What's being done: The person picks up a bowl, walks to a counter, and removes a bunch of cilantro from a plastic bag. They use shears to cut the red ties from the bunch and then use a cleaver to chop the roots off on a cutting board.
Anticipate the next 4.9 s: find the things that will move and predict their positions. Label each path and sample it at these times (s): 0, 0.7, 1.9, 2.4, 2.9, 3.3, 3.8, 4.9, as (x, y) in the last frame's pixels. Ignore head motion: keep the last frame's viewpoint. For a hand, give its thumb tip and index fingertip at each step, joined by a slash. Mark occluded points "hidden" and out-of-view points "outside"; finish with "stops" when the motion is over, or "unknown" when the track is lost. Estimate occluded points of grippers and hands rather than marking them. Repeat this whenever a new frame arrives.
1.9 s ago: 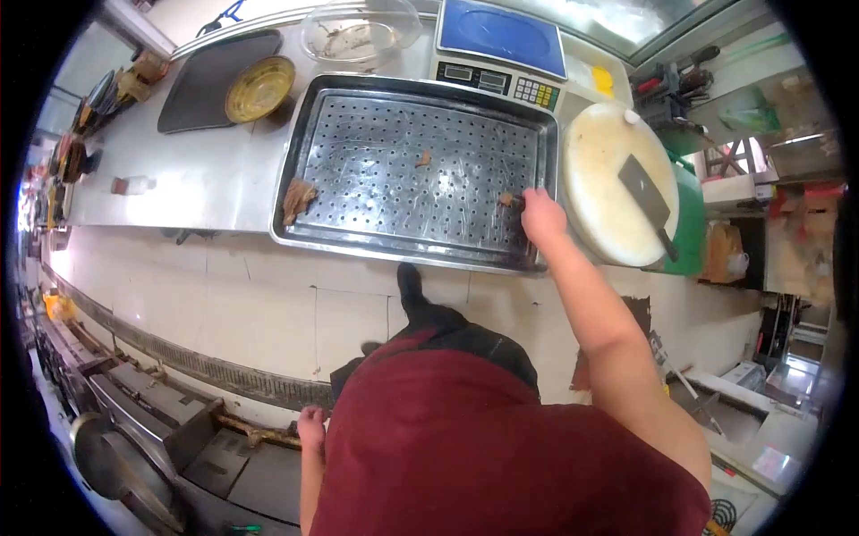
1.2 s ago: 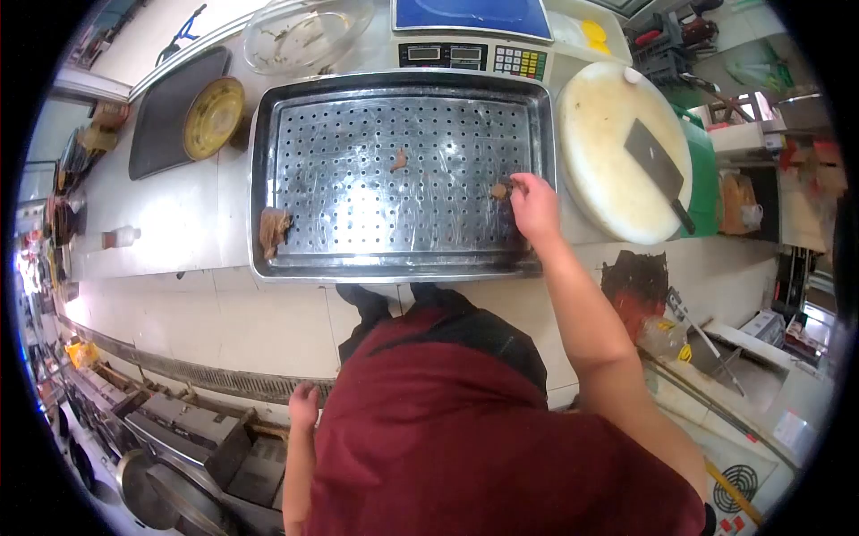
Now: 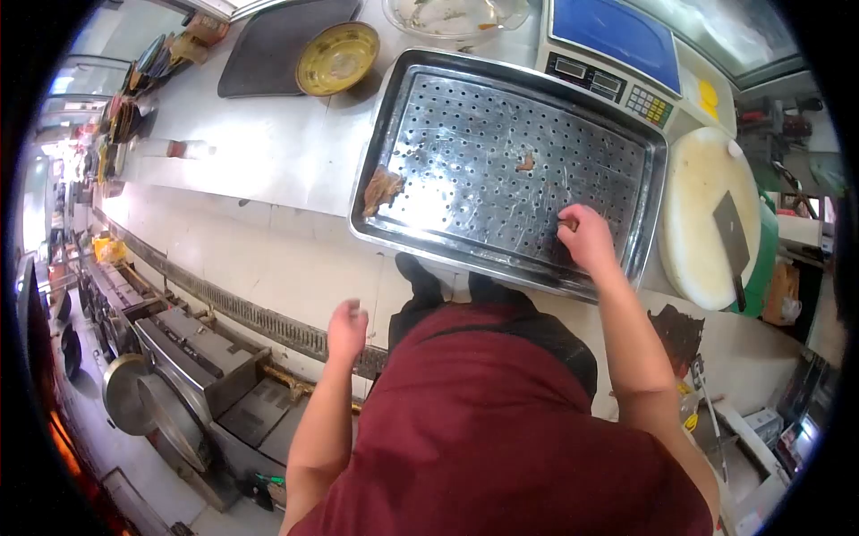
perforated metal tray: (513, 170) (513, 170) (518, 168) (522, 169) (582, 45) (731, 76) (728, 84) (543, 133)
left hand: (363, 310)/(356, 300) (392, 197)/(395, 183) (361, 175)/(353, 185) (351, 165)/(346, 186) outside outside outside (316, 120)/(314, 136)
right hand: (563, 227)/(566, 216) (511, 249)/(510, 243) (644, 258)/(653, 254) (661, 258)/(665, 260) (807, 207)/(791, 196) unknown

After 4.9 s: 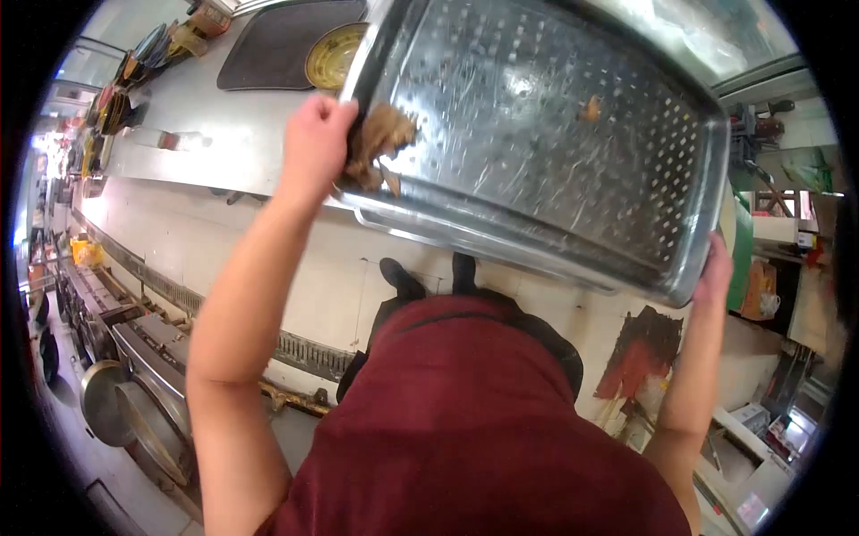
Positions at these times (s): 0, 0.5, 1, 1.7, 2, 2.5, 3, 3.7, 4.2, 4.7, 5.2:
perforated metal tray: (544, 131) (512, 171) (511, 161) (509, 159) (510, 155) (510, 155) (514, 165) (485, 144) stops
yellow patterned bowl: (336, 58) (336, 58) (336, 58) (336, 58) (336, 58) (336, 58) (336, 58) (336, 58) (336, 58) (345, 59) (309, 41)
left hand: (351, 99)/(344, 116) (366, 167)/(356, 181) (371, 168)/(362, 174) (375, 127)/(377, 153) (376, 128)/(378, 154) (377, 128)/(378, 157) (376, 128)/(373, 154) (348, 296)/(342, 305) (355, 362)/(352, 366) (296, 379)/(298, 383) (253, 366)/(258, 371)
right hand: (712, 228)/(700, 222) (647, 243)/(641, 243) (634, 229)/(637, 236) (646, 203)/(635, 223) (646, 203)/(636, 223) (646, 204)/(635, 223) (646, 201)/(635, 222) (642, 204)/(645, 212) (427, 140)/(435, 125) (341, 85)/(353, 95) (317, 57)/(313, 67)

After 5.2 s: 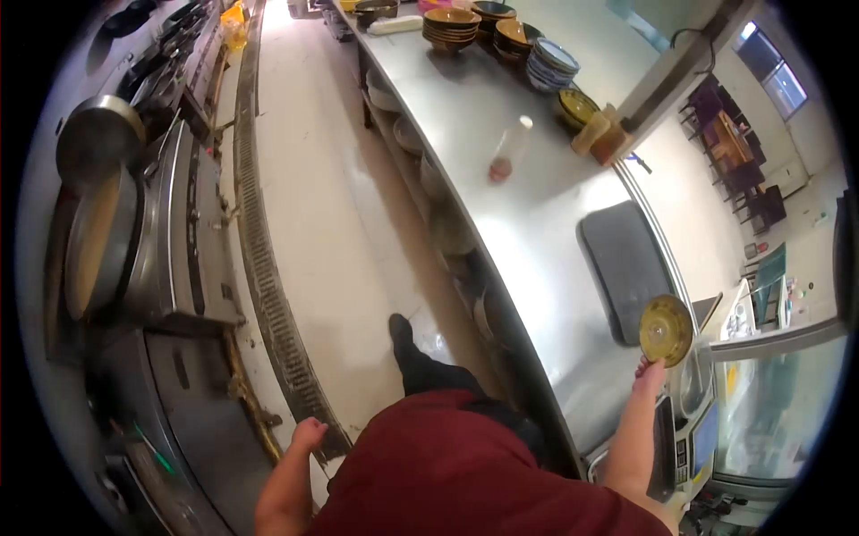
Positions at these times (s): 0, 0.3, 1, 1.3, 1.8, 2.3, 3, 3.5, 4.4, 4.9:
yellow patterned bowl: (666, 330) (634, 171) (367, 64) (330, 41) (287, 8) outside outside outside outside outside
left hand: (326, 422)/(319, 425) (297, 335)/(292, 341) (232, 193)/(228, 200) (241, 131)/(239, 137) (227, 111)/(224, 118) (237, 42)/(234, 46) (233, 43)/(230, 47) (245, 6)/(243, 9) outside outside
right hand: (660, 347)/(650, 345) (641, 201)/(633, 202) (383, 76)/(376, 81) (344, 50)/(339, 56) (299, 16)/(296, 19) (304, 1)/(301, 4) outside outside outside outside

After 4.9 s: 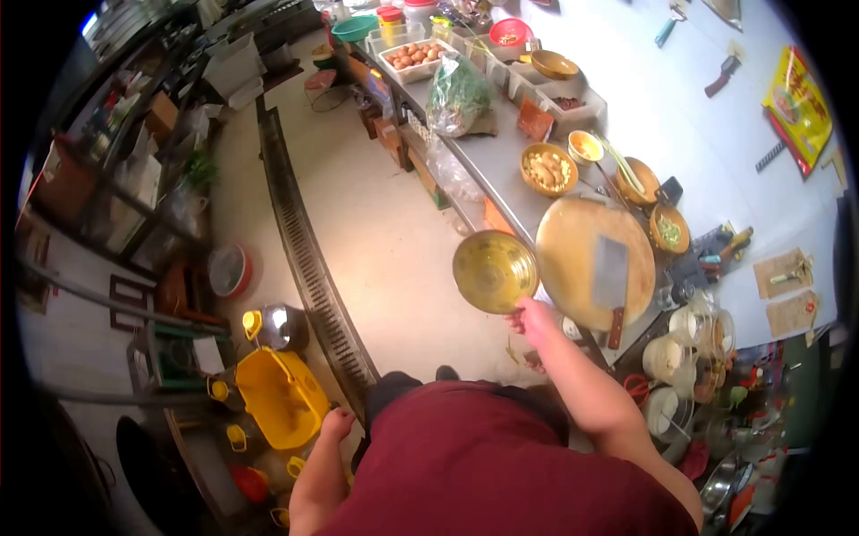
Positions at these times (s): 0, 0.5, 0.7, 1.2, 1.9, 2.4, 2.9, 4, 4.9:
yellow patterned bowl: (495, 272) (497, 145) (503, 135) (513, 134) (505, 111) stops
clear plastic bag: (458, 96) (458, 96) (458, 96) (461, 92) (479, 104) (487, 119) (470, 103) (462, 88) (442, 72)
cilantro bunch with red ties: (458, 96) (458, 96) (458, 96) (461, 90) (471, 95) (477, 106) (460, 87) (450, 66) (437, 69)
left hand: (354, 414)/(349, 415) (350, 194)/(345, 198) (410, 102)/(410, 100) (450, 68)/(458, 64) (455, 58)/(457, 57) (441, 99)/(450, 100) (441, 87)/(450, 93) (439, 66)/(442, 64) (451, 33)/(448, 37)
right hand: (518, 299)/(509, 304) (502, 167)/(498, 170) (503, 153)/(500, 154) (507, 144)/(499, 150) (484, 99)/(486, 110) (492, 104)/(492, 114) (471, 78)/(474, 83) (446, 93)/(459, 79) (437, 51)/(447, 51)

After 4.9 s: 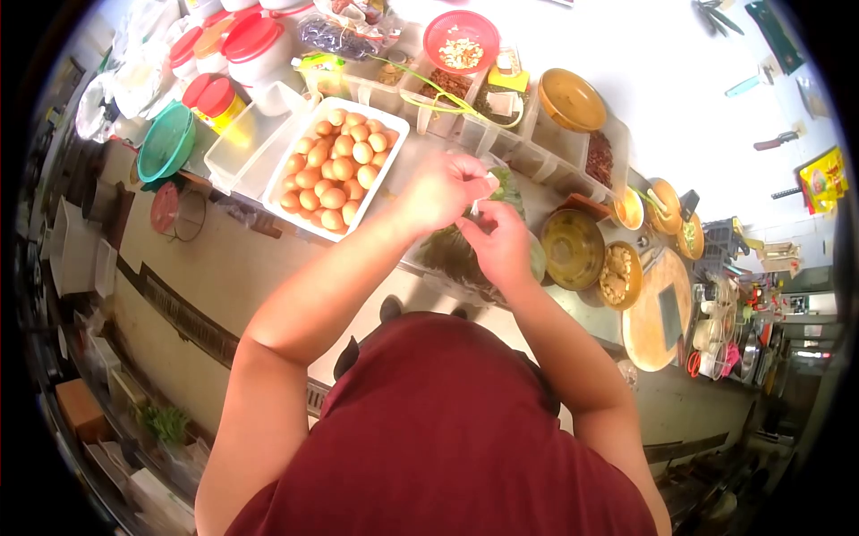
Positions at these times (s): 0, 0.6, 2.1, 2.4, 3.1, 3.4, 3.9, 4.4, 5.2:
left hand: (491, 180)/(484, 191) (471, 218)/(469, 209) (443, 230)/(448, 225) (433, 219)/(434, 215) (409, 211)/(407, 208) (404, 210)/(404, 210) (404, 202)/(407, 206) (398, 208)/(393, 215) (386, 185)/(394, 189)
right hand: (462, 219)/(477, 209) (480, 231)/(490, 232) (453, 235)/(459, 227) (441, 229)/(430, 212) (420, 222)/(422, 216) (414, 226)/(418, 221) (408, 227)/(413, 218) (407, 222)/(416, 216) (410, 252)/(420, 245)

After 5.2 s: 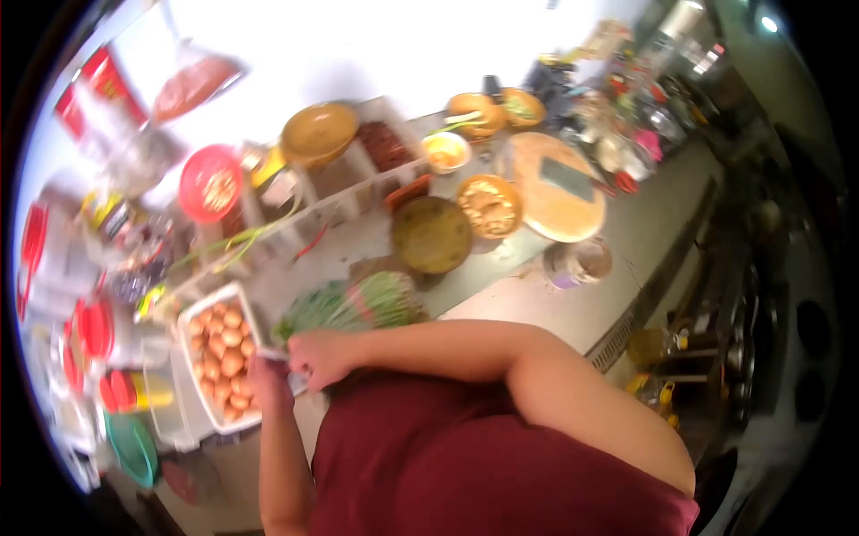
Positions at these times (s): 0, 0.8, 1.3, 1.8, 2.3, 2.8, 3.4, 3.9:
clear plastic bag: (346, 322) (321, 338) (331, 330) (338, 325) (342, 322) (350, 323) (350, 322) (357, 318)
cilantro bunch with red ties: (346, 322) (346, 322) (346, 322) (355, 328) (349, 336) (349, 344) (344, 347) (349, 352)
left hand: (261, 348)/(268, 344) (280, 375)/(273, 372) (314, 352)/(309, 330) (295, 348)/(289, 305) (372, 311)/(377, 311) (380, 318)/(377, 322) (384, 302)/(386, 308) (388, 333)/(393, 346)
right hand: (314, 381)/(315, 369) (346, 341)/(347, 321) (349, 335)/(332, 326) (411, 316)/(395, 292) (408, 311)/(388, 267) (413, 322)/(391, 270) (399, 295)/(387, 275) (356, 297)/(338, 275)

